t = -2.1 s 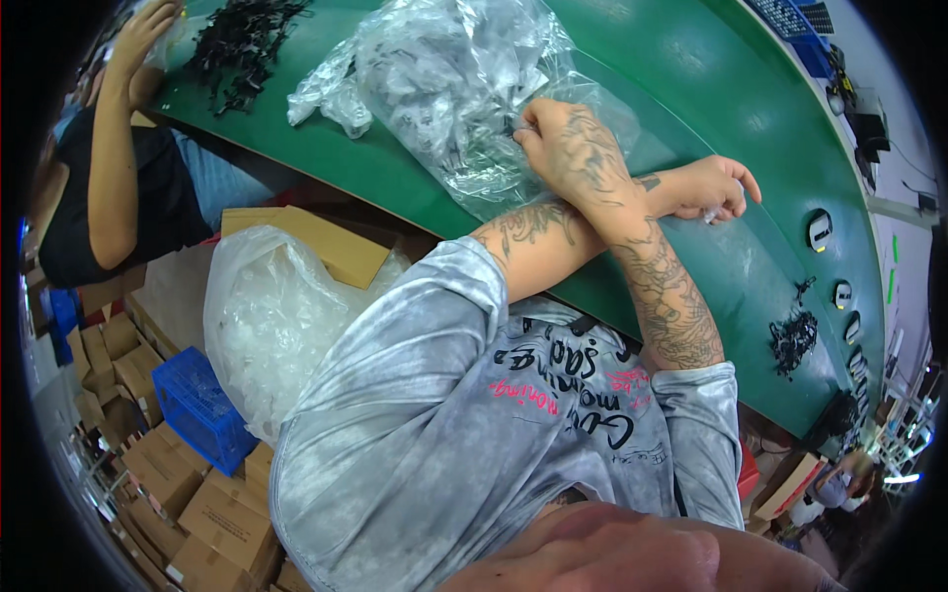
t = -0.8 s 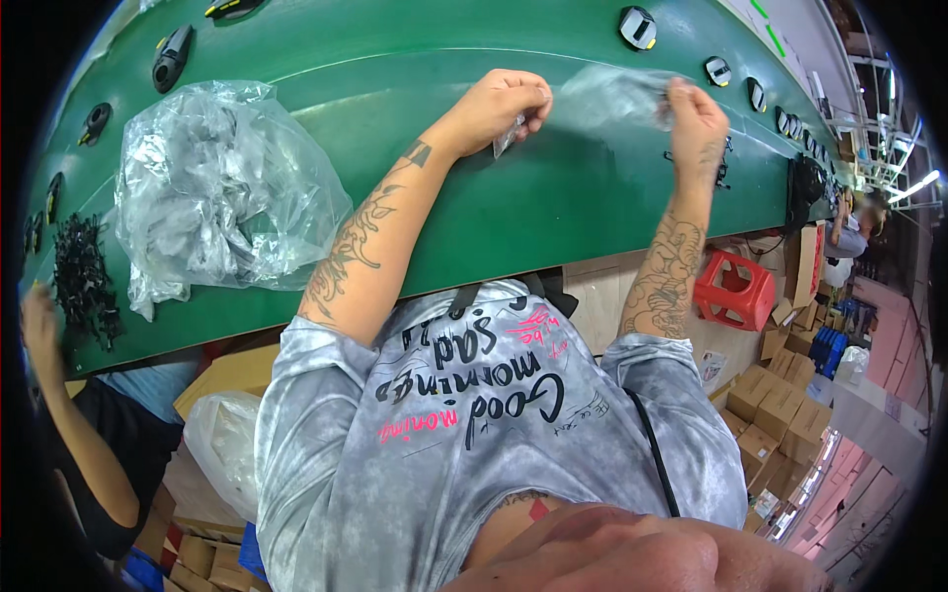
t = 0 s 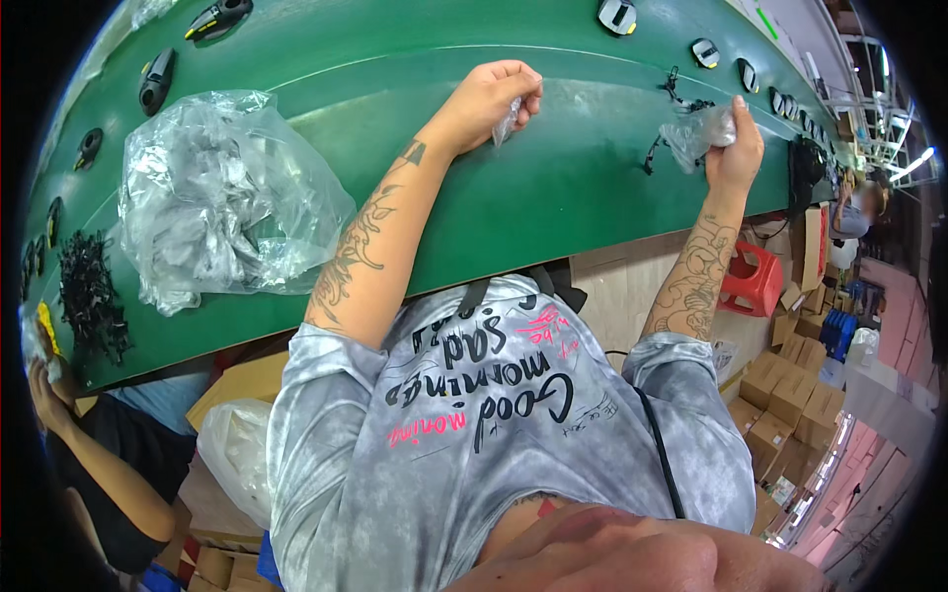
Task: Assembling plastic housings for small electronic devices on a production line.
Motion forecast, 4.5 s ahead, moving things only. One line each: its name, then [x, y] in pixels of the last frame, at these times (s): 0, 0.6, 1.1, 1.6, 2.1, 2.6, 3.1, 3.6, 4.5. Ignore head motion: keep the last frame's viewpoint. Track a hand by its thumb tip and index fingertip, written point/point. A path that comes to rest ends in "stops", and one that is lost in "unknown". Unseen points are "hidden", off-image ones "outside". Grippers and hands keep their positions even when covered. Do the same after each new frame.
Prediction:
small clear plastic bag: [505, 123] [512, 115] [517, 109] [510, 108] [513, 141] [507, 131] [512, 136] [507, 117] [492, 117]
small clear plastic bag: [698, 133] [542, 75] hidden hidden hidden hidden hidden hidden hidden
small clear plastic bag: hidden hidden hidden [515, 40] [557, 82] [547, 60] [562, 101] [681, 109] [521, 70]
left hand: [541, 77]/[539, 93] [532, 55]/[532, 63] [551, 80]/[555, 66] [513, 42]/[543, 62] [556, 87]/[547, 109] [546, 80]/[551, 99] [552, 77]/[549, 75] [525, 59]/[532, 64] [503, 89]/[496, 72]
right hand: [724, 100]/[714, 102] [495, 151]/[494, 116] [270, 236]/[262, 223] [534, 83]/[522, 72] [597, 88]/[593, 82] [617, 78]/[581, 86] [582, 98]/[602, 80] [711, 96]/[730, 91] [391, 159]/[389, 130]

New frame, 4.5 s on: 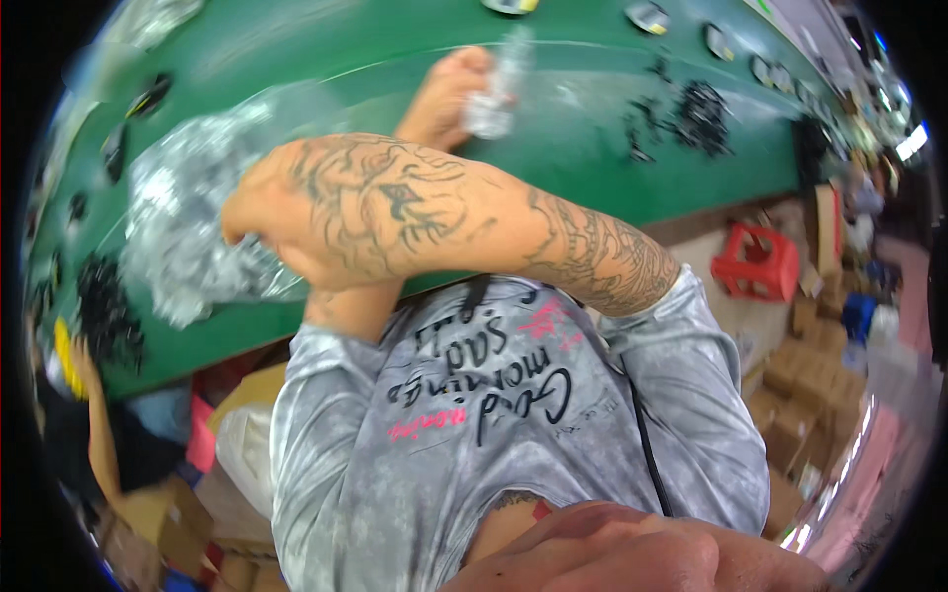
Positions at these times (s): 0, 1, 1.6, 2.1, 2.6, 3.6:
small clear plastic bag: [486, 115] [504, 106] [493, 119] [498, 129] [497, 126] [507, 109]
small clear plastic bag: [510, 67] [507, 89] hidden hidden hidden hidden
small clear plastic bag: hidden [294, 159] [529, 83] [561, 95] [660, 67] [629, 38]
left hand: [494, 87]/[486, 71] [500, 47]/[507, 52] [468, 27]/[533, 46] [520, 67]/[537, 72] [513, 70]/[522, 75] [507, 40]/[531, 52]
right hand: [386, 161]/[382, 134] [290, 177]/[296, 162] [573, 90]/[573, 75] [611, 95]/[626, 62] [702, 52]/[731, 43] [622, 56]/[638, 48]

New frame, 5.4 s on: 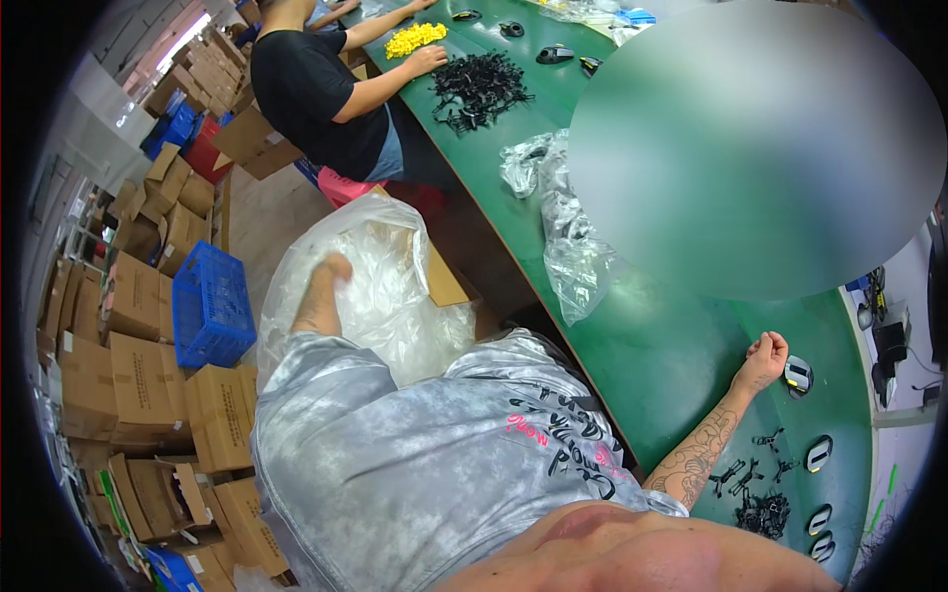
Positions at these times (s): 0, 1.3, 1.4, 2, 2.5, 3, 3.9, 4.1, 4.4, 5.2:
grey and black mouse housing: [777, 288] [777, 288] [777, 288] [780, 323] [768, 326] [764, 334] [759, 353] [760, 356] [759, 346] [753, 360]
small black plastic insert: hidden [789, 370] [796, 392] [770, 416] [761, 345] [762, 349] hidden hidden hidden hidden
left hand: [346, 278]/[345, 280] [748, 262]/[727, 220] [729, 253]/[707, 216] [744, 326]/[760, 311] [745, 331]/[765, 322] [744, 335]/[765, 328] [752, 344]/[767, 338] [753, 348]/[767, 341] [755, 331]/[768, 327] [745, 362]/[770, 335]
right hand: [766, 332]/[769, 332] [787, 371]/[788, 372] [793, 386]/[796, 387] [768, 404]/[765, 421] [758, 350]/[767, 341] [762, 359]/[777, 355] [760, 354]/[777, 353] [764, 358]/[776, 359] [768, 358]/[782, 351] [789, 378]/[789, 379]

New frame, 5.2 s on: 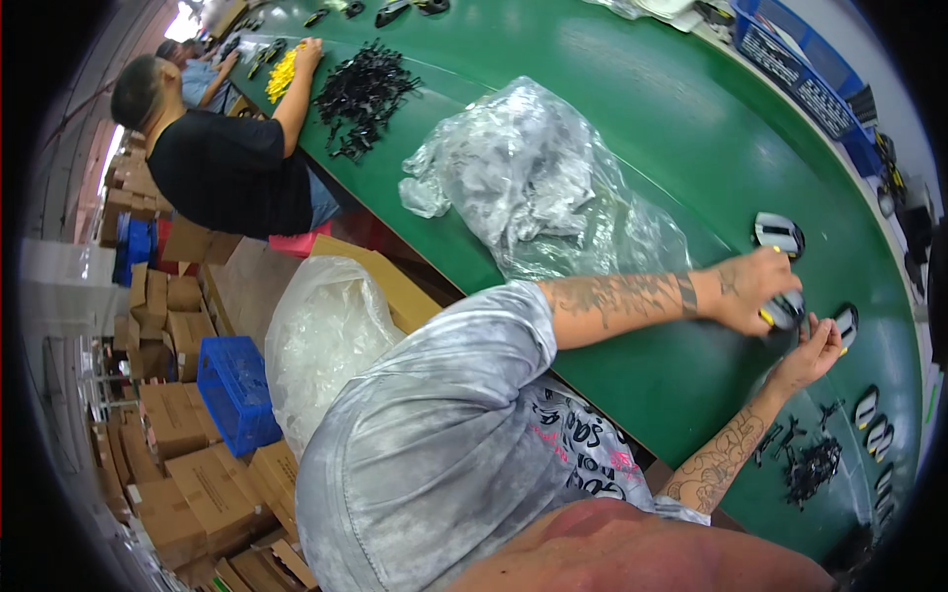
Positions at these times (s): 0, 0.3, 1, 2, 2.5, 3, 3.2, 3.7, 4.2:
grey and black mouse housing: [781, 309] [694, 239] [657, 104] stops
grey and black mouse housing: [778, 234] [778, 234] [746, 220] [765, 273] [767, 274] [773, 287] [777, 290] [783, 297] [756, 311]
small black plastic insert: [789, 434] [789, 434] [789, 434] [789, 273] [791, 285] hidden hidden hidden hidden
left hand: [768, 325]/[794, 289] [690, 237]/[712, 219] [761, 258]/[775, 212] [766, 274]/[789, 253] [768, 267]/[786, 253] [775, 275]/[788, 266] [773, 273]/[787, 263] [773, 294]/[795, 278] [745, 321]/[761, 287]
right hand: [825, 322]/[826, 319] [830, 331]/[836, 335] [846, 406]/[848, 407] [787, 287]/[796, 278] [792, 292]/[799, 288] [774, 283]/[802, 281] [775, 281]/[805, 282] [813, 300]/[815, 288] [820, 308]/[823, 304]

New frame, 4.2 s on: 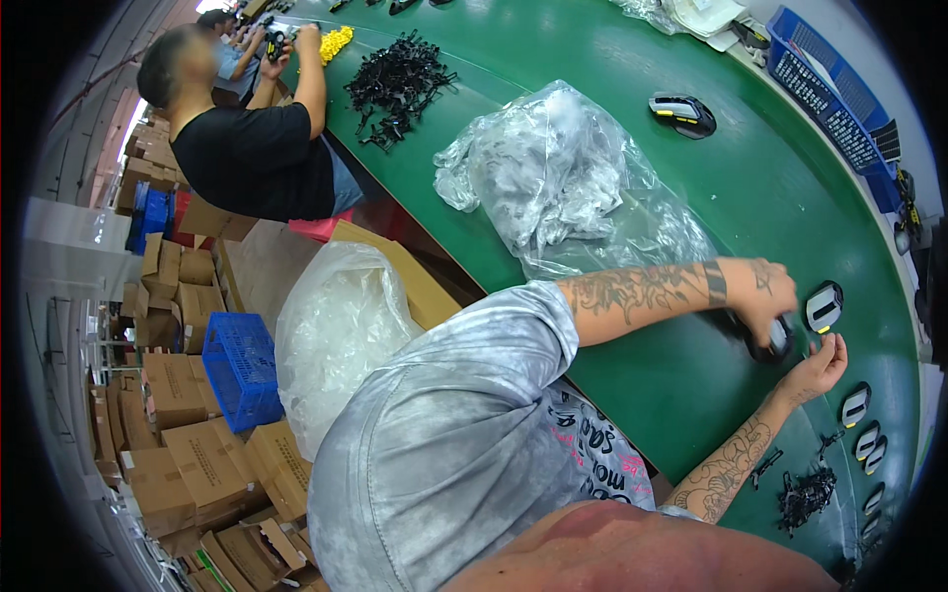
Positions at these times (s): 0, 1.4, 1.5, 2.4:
grey and black mouse housing: [769, 334] [778, 205] stops
grey and black mouse housing: [824, 306] [804, 294] [797, 307] [785, 304]
small black plastic insert: [766, 468] [766, 468] [768, 465] [802, 315]
left hand: [757, 343]/[775, 310] [811, 320]/[812, 291] [807, 314]/[807, 306] [778, 312]/[803, 289]
right hand: [830, 336]/[834, 333] [762, 490]/[784, 478] [755, 473]/[773, 461] [815, 321]/[819, 311]

